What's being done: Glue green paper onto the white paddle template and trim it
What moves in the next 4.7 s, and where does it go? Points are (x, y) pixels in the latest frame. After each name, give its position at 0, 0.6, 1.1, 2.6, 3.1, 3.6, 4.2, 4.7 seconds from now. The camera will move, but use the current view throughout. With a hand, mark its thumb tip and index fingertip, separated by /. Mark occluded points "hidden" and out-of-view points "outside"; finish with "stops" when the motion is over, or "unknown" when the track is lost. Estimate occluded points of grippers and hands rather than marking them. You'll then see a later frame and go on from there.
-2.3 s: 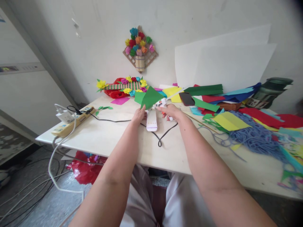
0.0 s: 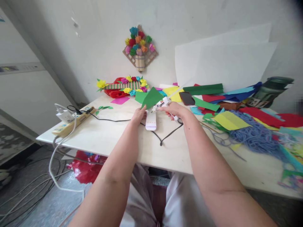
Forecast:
white paddle template: (151, 120) (151, 120) (151, 120) (150, 120) (148, 118) (148, 118) (147, 119) (145, 118)
white hot glue gun: (165, 103) (164, 103) (164, 103) (165, 103) (178, 96) (176, 96) (169, 101) (166, 102)
left hand: (146, 105)/(147, 110) (147, 104)/(147, 110) (147, 104)/(147, 110) (147, 104)/(147, 109) (147, 110)/(149, 108) (144, 108)/(148, 107) (144, 106)/(144, 104) (146, 108)/(143, 103)
right hand: (157, 109)/(165, 111) (156, 109)/(161, 111) (157, 109)/(161, 112) (158, 111)/(165, 113) (172, 97)/(171, 104) (169, 95)/(168, 101) (164, 102)/(161, 103) (160, 104)/(160, 107)

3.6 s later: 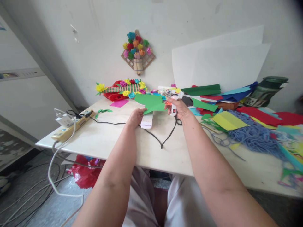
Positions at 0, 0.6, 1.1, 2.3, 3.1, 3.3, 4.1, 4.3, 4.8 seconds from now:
green paper sheet: (151, 102) (149, 103) (147, 104) (149, 103) (148, 90) (147, 89) (138, 88) (138, 88) (142, 89)
white hot glue gun: (173, 98) (167, 103) (164, 104) (166, 103) (169, 100) (173, 101) (165, 107) (163, 107) (162, 107)
left hand: (143, 110)/(147, 109) (142, 108)/(143, 106) (145, 110)/(142, 105) (149, 113)/(149, 112) (151, 110)/(147, 108) (149, 110)/(145, 108) (143, 108)/(140, 106) stops
right hand: (167, 98)/(165, 103) (161, 104)/(159, 105) (158, 106)/(158, 109) (162, 101)/(161, 107) (165, 98)/(162, 103) (170, 97)/(167, 102) (155, 108)/(160, 107) (152, 109)/(157, 109) (151, 111)/(156, 108)

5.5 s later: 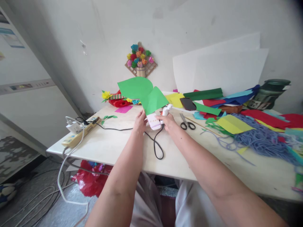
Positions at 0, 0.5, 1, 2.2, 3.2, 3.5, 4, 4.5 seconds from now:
green paper sheet: (144, 94) (145, 94) (138, 96) (150, 96) (157, 98) (156, 100) (149, 98) (142, 97)
white paddle template: (154, 121) (154, 121) (151, 122) (154, 128) (155, 132) (153, 132) (152, 129) (151, 128)
left hand: (146, 110)/(146, 110) (145, 111)/(146, 109) (142, 111)/(142, 112) (150, 113)/(149, 111) (155, 116)/(157, 113) (154, 116)/(155, 113) (149, 115)/(149, 112) (145, 113)/(145, 111)
right hand: (155, 117)/(160, 112) (156, 117)/(161, 112) (161, 114)/(163, 112) (163, 109)/(163, 100) (156, 114)/(154, 108) (155, 116)/(152, 110) (151, 120)/(147, 114) (150, 123)/(145, 120)

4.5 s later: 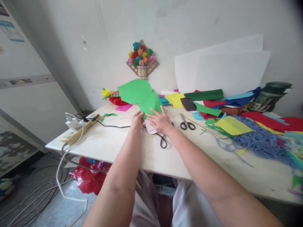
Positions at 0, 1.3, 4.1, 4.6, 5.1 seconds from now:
white paddle template: (151, 127) (156, 127) (157, 131) (158, 129) (158, 127)
right hand: (150, 121)/(145, 119) (152, 117)/(156, 119) unknown

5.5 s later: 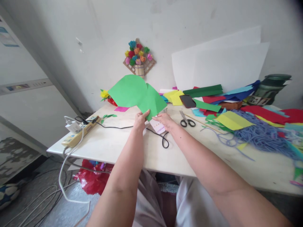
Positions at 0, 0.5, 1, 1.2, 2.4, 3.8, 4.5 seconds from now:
green paper sheet: (139, 95) (141, 94) (137, 99) (137, 99) (148, 91) (141, 96) (138, 98)
left hand: (150, 110)/(150, 110) (153, 112)/(152, 112) (144, 108)/(144, 109) (145, 109)/(144, 108) (148, 110)/(148, 108) (145, 110)/(145, 112) (142, 109)/(141, 112)

